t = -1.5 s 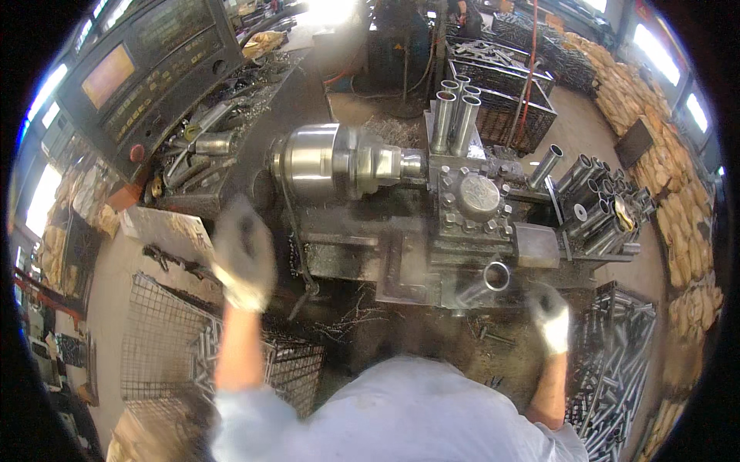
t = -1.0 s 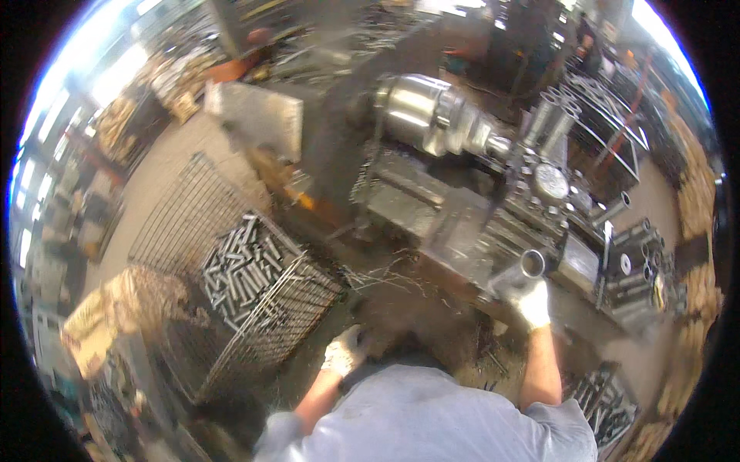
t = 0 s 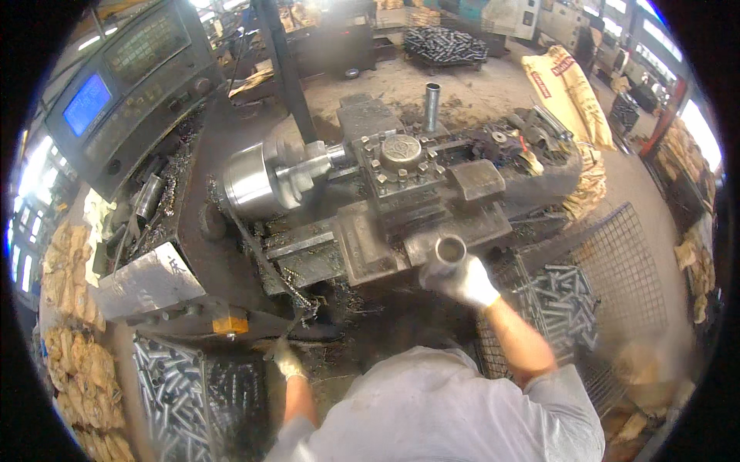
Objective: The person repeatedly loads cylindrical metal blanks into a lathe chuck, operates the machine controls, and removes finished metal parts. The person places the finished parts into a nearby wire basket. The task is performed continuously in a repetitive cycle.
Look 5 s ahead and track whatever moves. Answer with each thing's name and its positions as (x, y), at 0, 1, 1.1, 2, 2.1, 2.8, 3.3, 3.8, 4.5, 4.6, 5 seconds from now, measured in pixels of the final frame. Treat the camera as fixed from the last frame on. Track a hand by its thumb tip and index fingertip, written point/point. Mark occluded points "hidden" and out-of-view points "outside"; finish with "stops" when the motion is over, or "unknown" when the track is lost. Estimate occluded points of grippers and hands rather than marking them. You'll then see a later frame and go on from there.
flared steel tube: (444, 259) (433, 214) (433, 214) (433, 214) (433, 214) (433, 214) (433, 214) (437, 212) (320, 234) (324, 206) (349, 122)
flared steel tube: (328, 157) (328, 157) (328, 157) (330, 158) (347, 152) (359, 169) (407, 265) hidden hidden hidden hidden
steel split sleeve half: hidden hidden hidden hidden (349, 160) (361, 188) (352, 277) (347, 283) (325, 247) (328, 223) (356, 133)
steel split sleeve half: hidden hidden hidden hidden (346, 151) (380, 174) (361, 241) (361, 241) (328, 233) (336, 206) (349, 122)
left hand: (284, 337)/(292, 339) (328, 336)/(329, 336) (328, 339)/(328, 339) (276, 207)/(249, 170) (264, 188)/(252, 150) (353, 200)/(334, 164) (334, 257)/(352, 254) (325, 258)/(351, 259) (298, 228)/(318, 218) (284, 171)/(298, 162) (289, 114)/(279, 108)
right hand: (430, 279)/(438, 267) (340, 163)/(343, 161) (339, 164)/(343, 163) (347, 172)/(356, 166) (376, 156)/(377, 148) (378, 221)/(382, 173) (432, 300)/(441, 286) (436, 245)/(440, 229) (326, 258)/(336, 236) (327, 237)/(334, 210) (372, 125)/(359, 113)

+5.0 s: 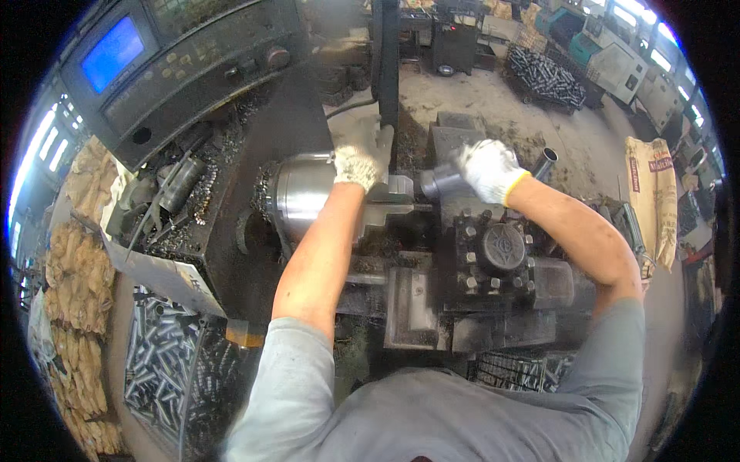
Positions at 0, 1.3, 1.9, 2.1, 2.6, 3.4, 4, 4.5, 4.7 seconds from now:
flared steel tube: (453, 177) (407, 202) (407, 202) (407, 202) hidden hidden hidden hidden hidden
left hand: (384, 133)/(374, 118) (238, 349)/(227, 347) (264, 103)/(237, 66) (343, 295)/(336, 281) outside outside outside (171, 407)/(163, 409) (177, 407)/(171, 410)
right hand: (474, 185)/(465, 163) (481, 220)/(478, 188) (439, 370)/(434, 352) (409, 379)/(404, 369) (324, 451)/(324, 449) outside (212, 407)/(214, 401) (168, 331)/(161, 326) (168, 332)/(160, 327)

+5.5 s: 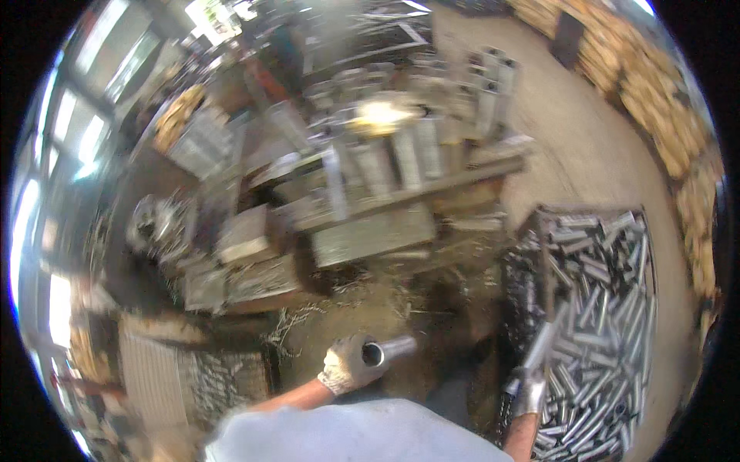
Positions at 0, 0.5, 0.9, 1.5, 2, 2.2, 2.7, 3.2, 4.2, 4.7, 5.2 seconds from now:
flared steel tube: (166, 208) (166, 208) (166, 208) (166, 208) (166, 208) (165, 212) (170, 201) (105, 255) (172, 279) stops
flared steel tube: (388, 350) (159, 316) (170, 271) (174, 269) (174, 269) (174, 269) (174, 269) (174, 269) (170, 265) (161, 290) (136, 266)
flared steel tube: (538, 352) (208, 198) (218, 139) stops
steel split sleeve half: hidden hidden hidden hidden hidden hidden (201, 201) (144, 251) (163, 283) (171, 294) (152, 272)
steel split sleeve half: hidden hidden hidden hidden hidden hidden (199, 195) (142, 241) (186, 273) (204, 285) (154, 268)
left hand: (388, 362)/(371, 344) (173, 315)/(165, 307) (180, 278)/(175, 265) (151, 224)/(143, 212) (157, 229)/(147, 218) (193, 235)/(187, 220) (157, 228)/(147, 215) (136, 259)/(150, 242) (192, 273)/(179, 255) (157, 280)/(171, 273) (139, 274)/(156, 254)
right hand: (522, 367)/(523, 365) (230, 215)/(244, 188) (226, 147)/(233, 132) (204, 202)/(213, 199) (194, 184)/(202, 179) (197, 212)/(204, 203) (207, 200)/(214, 191) (150, 259)/(138, 235) (218, 290)/(223, 284) (207, 295)/(208, 287) (145, 285)/(156, 261)

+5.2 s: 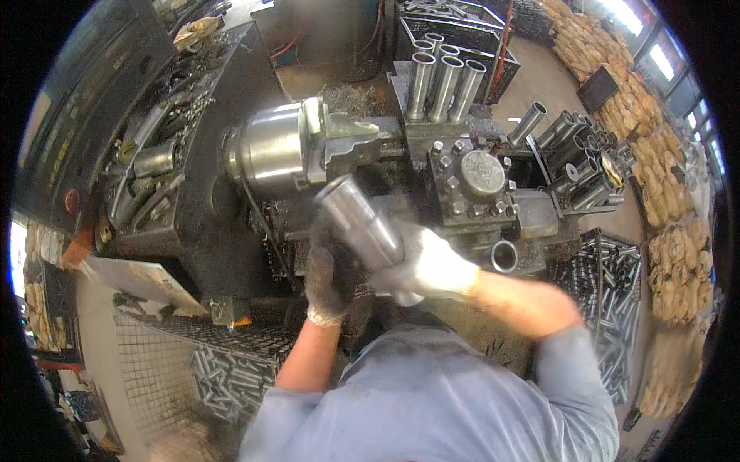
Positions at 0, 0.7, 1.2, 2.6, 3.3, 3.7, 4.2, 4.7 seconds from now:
flared steel tube: (496, 256) (496, 256) (496, 256) (475, 268) outside outside outside outside
flared steel tube: (367, 234) (383, 144) (382, 137) (396, 159) hidden hidden hidden hidden
left hand: (310, 248)/(334, 211) (255, 332)/(263, 329) (225, 334)/(235, 333) (392, 398)/(380, 391) outside outside outside outside
right hand: (371, 275)/(377, 227) (409, 163)/(398, 142) (406, 152)/(393, 126) (458, 274)/(460, 270) outside outside unknown

